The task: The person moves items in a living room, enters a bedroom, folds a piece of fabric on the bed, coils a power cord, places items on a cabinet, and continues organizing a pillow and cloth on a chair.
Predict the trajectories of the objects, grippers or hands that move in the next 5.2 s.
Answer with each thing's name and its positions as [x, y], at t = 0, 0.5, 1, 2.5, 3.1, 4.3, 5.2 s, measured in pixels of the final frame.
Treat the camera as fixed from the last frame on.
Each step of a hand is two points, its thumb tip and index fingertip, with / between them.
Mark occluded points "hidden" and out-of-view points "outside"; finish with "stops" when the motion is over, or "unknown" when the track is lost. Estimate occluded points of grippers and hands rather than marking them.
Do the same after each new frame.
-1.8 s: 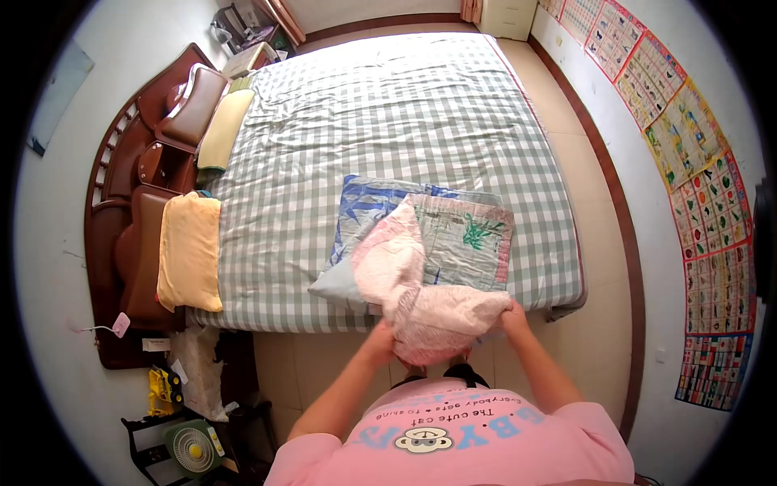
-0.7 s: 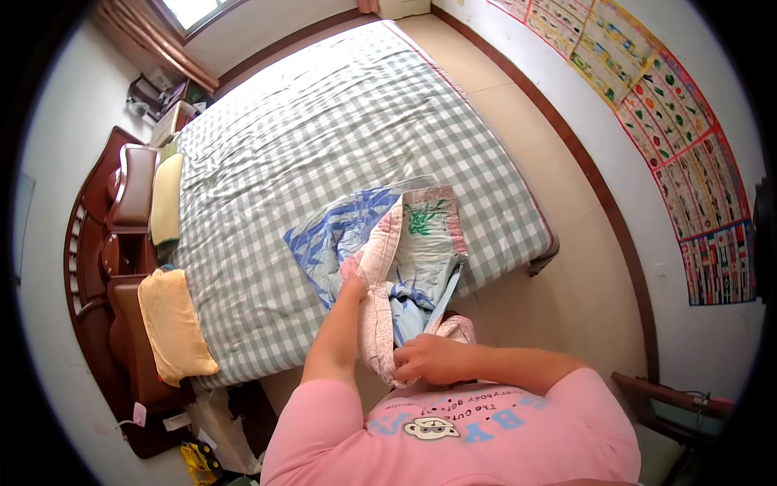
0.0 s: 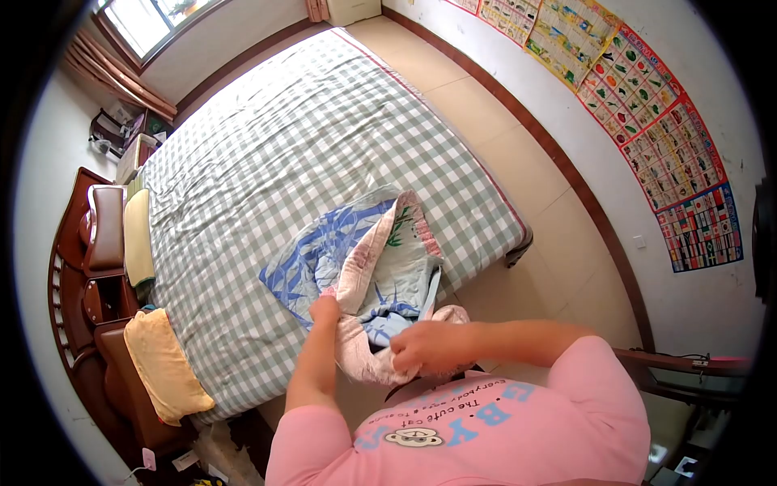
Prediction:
blue and pink bamboo-print quilt: [362, 277] [361, 275] [363, 282] [259, 174] [286, 178] [368, 267] [339, 265]
left hand: [331, 307]/[329, 304] [344, 360]/[348, 351] [375, 301]/[346, 291] [32, 282]/[37, 256] [70, 252]/[76, 232] [306, 359]/[311, 357] [322, 385]/[319, 383]
right hand: [417, 368]/[408, 368] [434, 299]/[419, 282] [411, 361]/[398, 363] outside outside [467, 234]/[466, 224] [465, 310]/[465, 305]

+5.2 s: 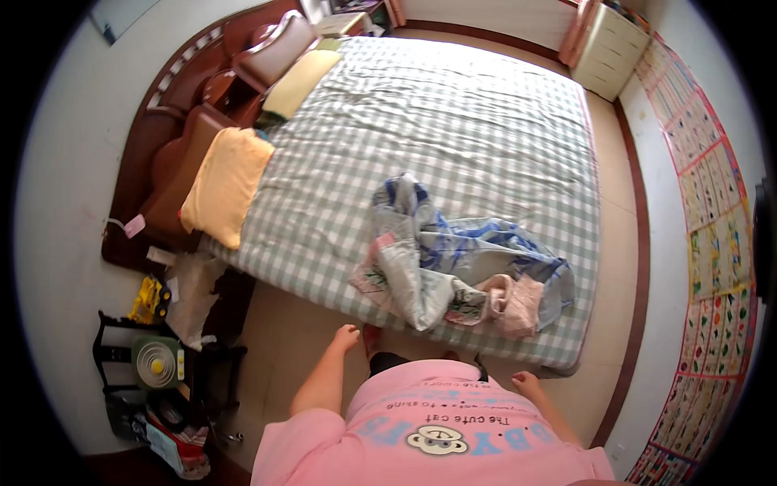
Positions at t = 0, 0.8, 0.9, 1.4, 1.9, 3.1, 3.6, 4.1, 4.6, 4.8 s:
yellow pillow towel: [227, 185] [227, 185] [227, 185] [227, 185] [227, 185] [230, 187] [232, 187] [228, 183] [236, 186] [245, 186]
left hand: [360, 330]/[357, 325] [286, 302]/[286, 299] [284, 308]/[286, 304] [251, 359]/[252, 357] [206, 326]/[209, 325] [180, 221]/[179, 223] [180, 212]/[177, 212] [184, 208]/[185, 204] [189, 225]/[195, 221] [187, 203]/[190, 194]
right hand: [511, 379]/[514, 376] [411, 366]/[415, 364] [422, 367]/[426, 365] [362, 335]/[367, 334] [300, 323]/[303, 322] [251, 269]/[255, 271] [235, 279]/[238, 281] [231, 278]/[236, 280] [201, 212]/[205, 211] [204, 198]/[207, 199]

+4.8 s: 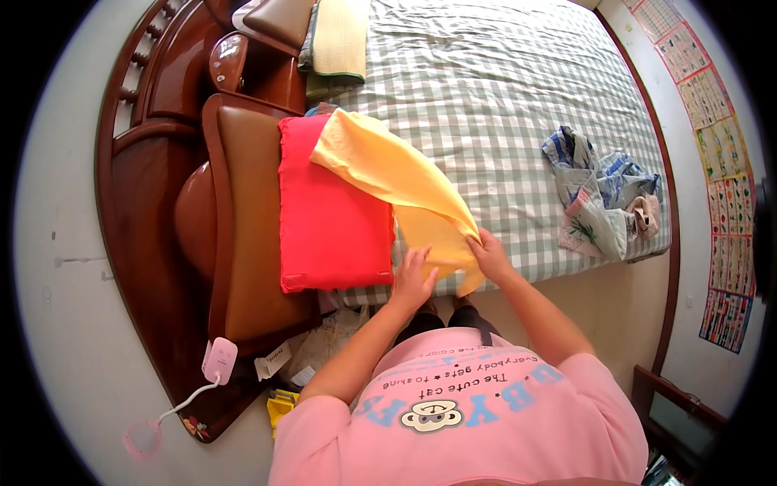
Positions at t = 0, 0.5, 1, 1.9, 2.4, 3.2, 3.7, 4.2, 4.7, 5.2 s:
yellow pillow towel: [407, 188] [490, 205] [507, 182] [514, 204] [379, 178] [337, 202] [348, 204] [340, 210] [340, 205] [348, 204]
red pillow: [334, 213] [334, 213] [334, 213] [334, 213] [334, 213] [334, 213] [334, 213] [334, 213] [289, 269] [273, 261]
left hand: [437, 268]/[433, 248] [447, 180]/[449, 167] [490, 183]/[487, 178] [459, 250]/[459, 250] [268, 265]/[267, 248] [363, 285]/[361, 280] [345, 272]/[340, 278] [284, 266]/[281, 267] [330, 271]/[324, 279] [324, 266]/[321, 263]
right hand: [466, 240]/[464, 238] [570, 215]/[582, 209] [583, 161]/[578, 157] [595, 134]/[590, 135] [426, 27]/[422, 28] [363, 98]/[361, 98] [349, 127]/[346, 114] [294, 121]/[296, 118] [313, 132]/[325, 126] [337, 147]/[340, 134]

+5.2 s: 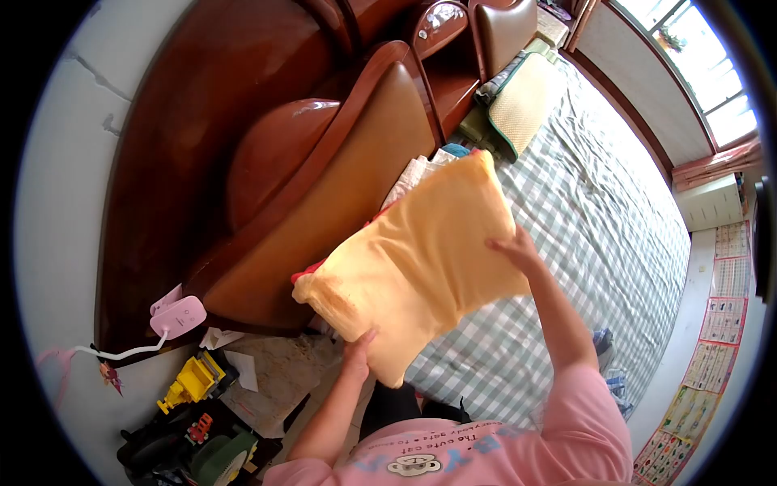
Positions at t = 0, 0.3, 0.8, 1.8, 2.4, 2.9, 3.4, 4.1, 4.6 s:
yellow pillow towel: [419, 265] [439, 328] [418, 387] outside outside [207, 460] [208, 461] [186, 454] [186, 454]
red pillow: [313, 267] [368, 293] [319, 478] hidden hidden outside outside outside hidden
left hand: [373, 333]/[367, 321] [369, 393]/[368, 374] outside outside outside outside outside outside outside
right hand: [490, 243]/[495, 226] [532, 366]/[537, 350] [499, 475]/[504, 456] outside outside outside outside outside outside

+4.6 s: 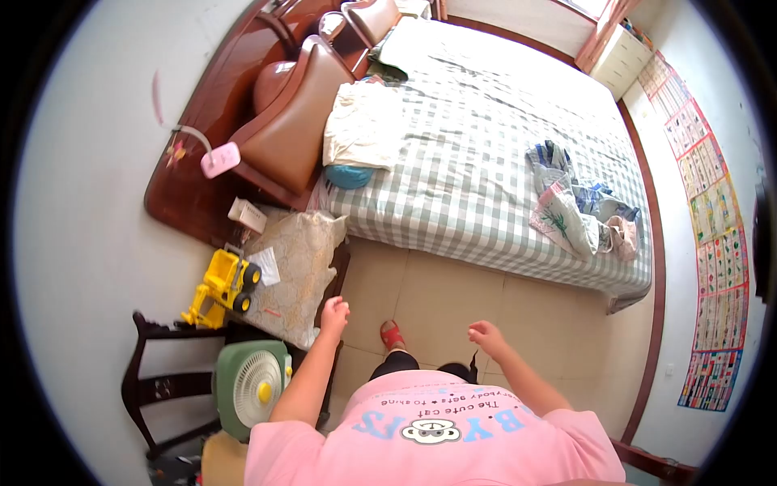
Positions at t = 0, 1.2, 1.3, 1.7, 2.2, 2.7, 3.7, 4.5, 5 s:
white pillow towel: [364, 125] [365, 116] [367, 106] [403, 77] [378, 36] [386, 93] [373, 111] [367, 129] [371, 111]
small pillow with brown woven mat: hidden [366, 105] [366, 105] [366, 105] [366, 105] [366, 105] [366, 105] [380, 73] [385, 63]
left hand: [346, 304]/[343, 299] [342, 130]/[335, 132] [359, 115]/[353, 112] [402, 62]/[402, 58] outside [369, 59]/[369, 51] [341, 104]/[336, 100] [370, 143]/[373, 159] [378, 117]/[378, 122]
right hand: [470, 333]/[470, 329] [464, 198]/[468, 200] [458, 184]/[463, 184] [411, 78]/[404, 66] [410, 11]/outside [396, 92]/[394, 86] [391, 53]/[385, 54] [460, 165]/[459, 164] [468, 168]/[469, 167]

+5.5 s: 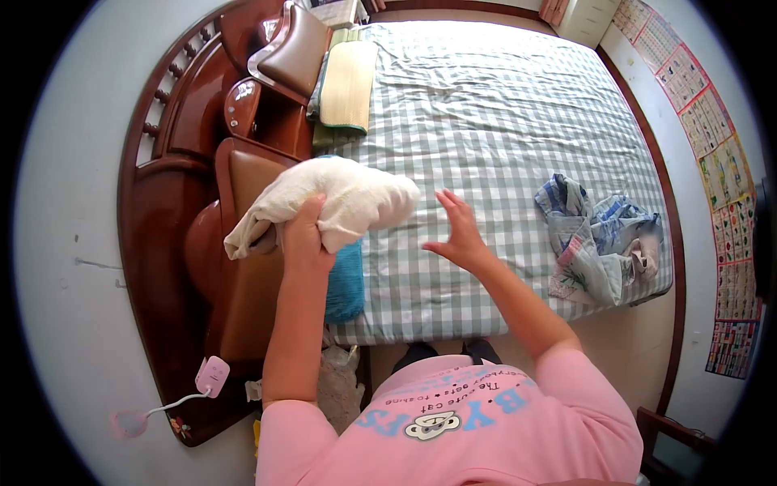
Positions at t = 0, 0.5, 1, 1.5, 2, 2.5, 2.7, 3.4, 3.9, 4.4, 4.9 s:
white pillow towel: [328, 204] [547, 403] outside hidden hidden hidden hidden outside outside outside hidden
small pillow with brown woven mat: [265, 237] hidden hidden hidden hidden hidden hidden hidden outside outside hidden
left hand: [321, 195]/[313, 178] [424, 360]/[419, 329] outside outside unknown
right hand: [429, 240]/[441, 196] [543, 252]/[543, 237] [529, 405]/[524, 405] outside outside unknown

